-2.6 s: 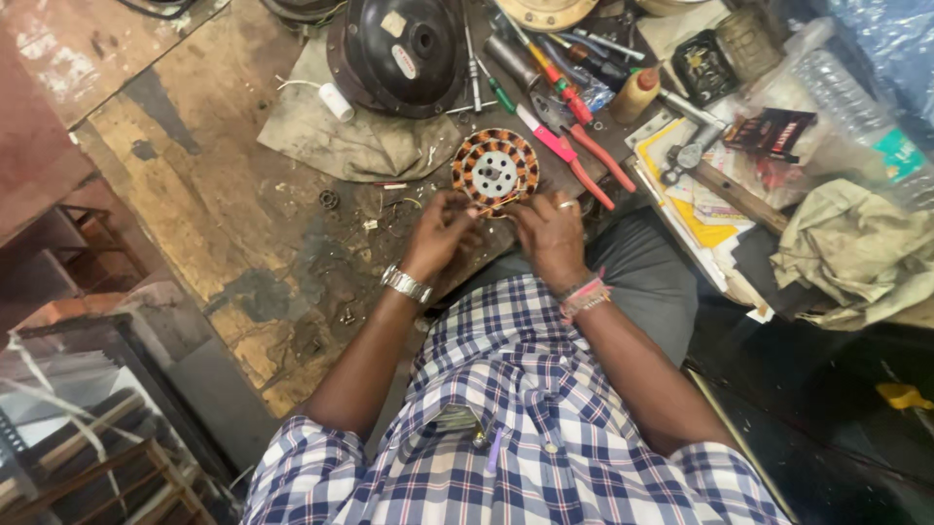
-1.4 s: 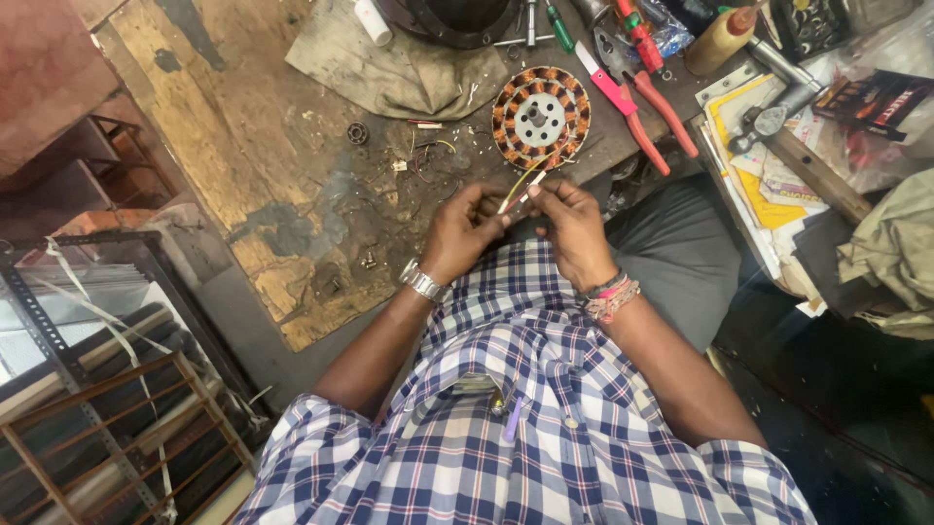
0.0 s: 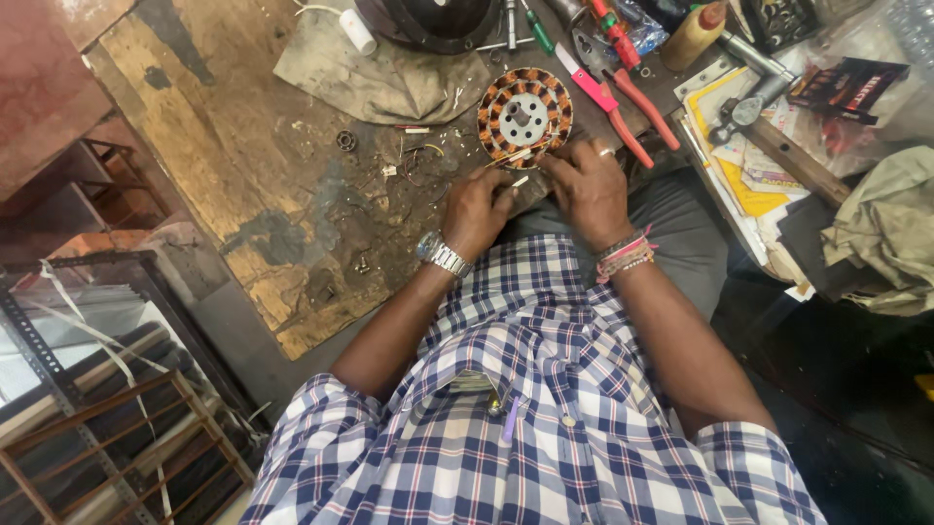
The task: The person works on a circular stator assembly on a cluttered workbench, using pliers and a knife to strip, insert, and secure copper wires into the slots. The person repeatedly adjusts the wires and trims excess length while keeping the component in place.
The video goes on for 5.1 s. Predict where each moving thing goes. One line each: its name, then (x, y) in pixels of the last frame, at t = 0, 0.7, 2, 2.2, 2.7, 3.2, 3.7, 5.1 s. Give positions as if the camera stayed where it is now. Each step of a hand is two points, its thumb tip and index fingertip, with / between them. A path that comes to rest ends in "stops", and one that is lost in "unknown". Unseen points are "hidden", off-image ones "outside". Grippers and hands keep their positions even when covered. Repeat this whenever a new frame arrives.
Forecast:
left hand: (511, 191)/(508, 181) (518, 175)/(515, 169) (528, 164)/(524, 158) (525, 162)/(524, 155) (523, 165)/(524, 157) (527, 161)/(524, 155) (523, 162)/(525, 155) (519, 163)/(523, 156)

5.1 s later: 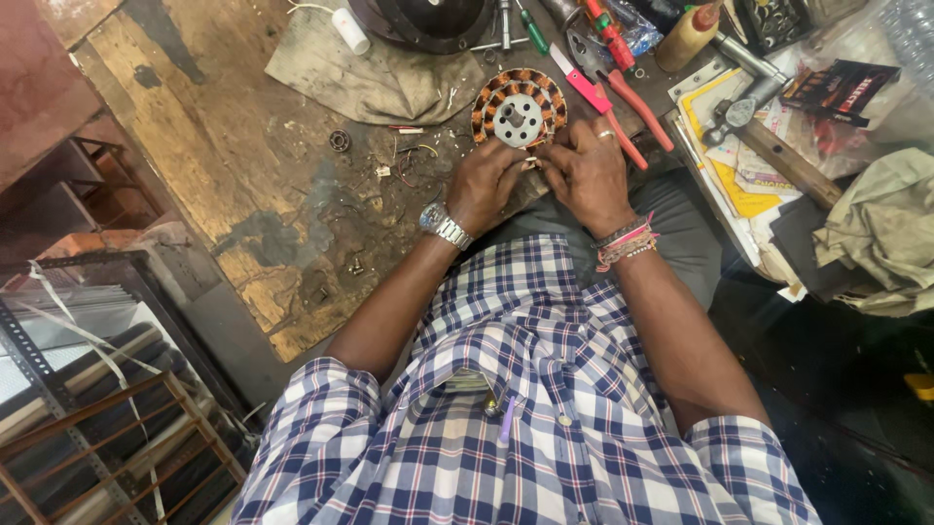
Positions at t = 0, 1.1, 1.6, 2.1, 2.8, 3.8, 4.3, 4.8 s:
left hand: (520, 166)/(523, 158) (525, 169)/(526, 152) (507, 176)/(500, 161) (506, 161)/(503, 158) (511, 153)/(506, 147) (511, 151)/(506, 146) (521, 149)/(516, 137) (523, 154)/(522, 144)
right hand: (544, 166)/(540, 152) (548, 165)/(545, 149) (554, 155)/(558, 147) (553, 157)/(559, 151) (558, 142)/(555, 126) (542, 149)/(536, 137) (541, 152)/(536, 143) (540, 157)/(533, 146)

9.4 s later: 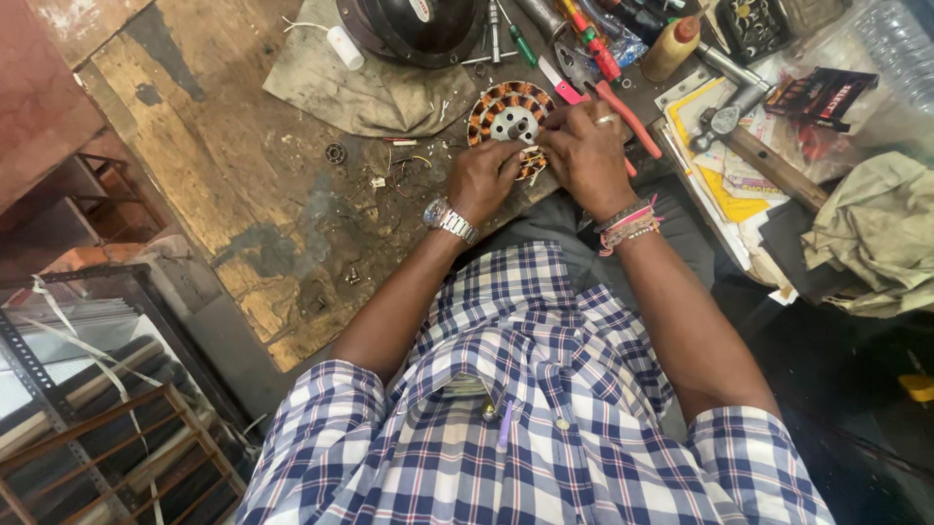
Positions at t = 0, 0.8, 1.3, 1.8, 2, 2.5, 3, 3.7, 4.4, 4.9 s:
left hand: (520, 156)/(522, 145) (516, 152)/(513, 148) (514, 155)/(512, 149) (501, 165)/(497, 154) (482, 167)/(489, 164) (506, 168)/(507, 157) (499, 166)/(496, 166) (442, 178)/(435, 174) (456, 203)/(452, 182) (452, 202)/(444, 191)
right hand: (544, 151)/(541, 140) (545, 150)/(545, 140) (546, 150)/(543, 140) (570, 149)/(564, 133) (559, 160)/(558, 147) (544, 168)/(539, 154) (532, 166)/(527, 154) (537, 167)/(539, 161) (507, 191)/(499, 182) (503, 196)/(490, 190)

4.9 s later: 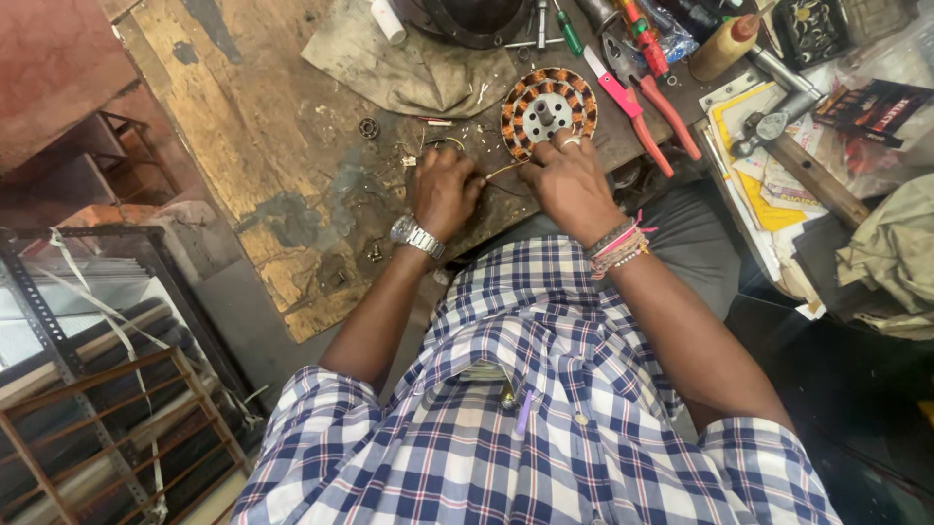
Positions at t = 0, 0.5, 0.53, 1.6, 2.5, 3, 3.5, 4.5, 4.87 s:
left hand: (479, 184)/(473, 173) (481, 181)/(473, 172) (482, 180)/(473, 172) (488, 177)/(487, 177) (542, 149)/(543, 142) (533, 156)/(532, 152) (539, 154)/(540, 145) (543, 147)/(540, 142) (535, 149)/(535, 143)
right hand: (534, 182)/(521, 175) (525, 177)/(511, 164) (525, 176)/(510, 163) (522, 175)/(522, 160) (578, 157)/(579, 145) (573, 156)/(572, 145) stops

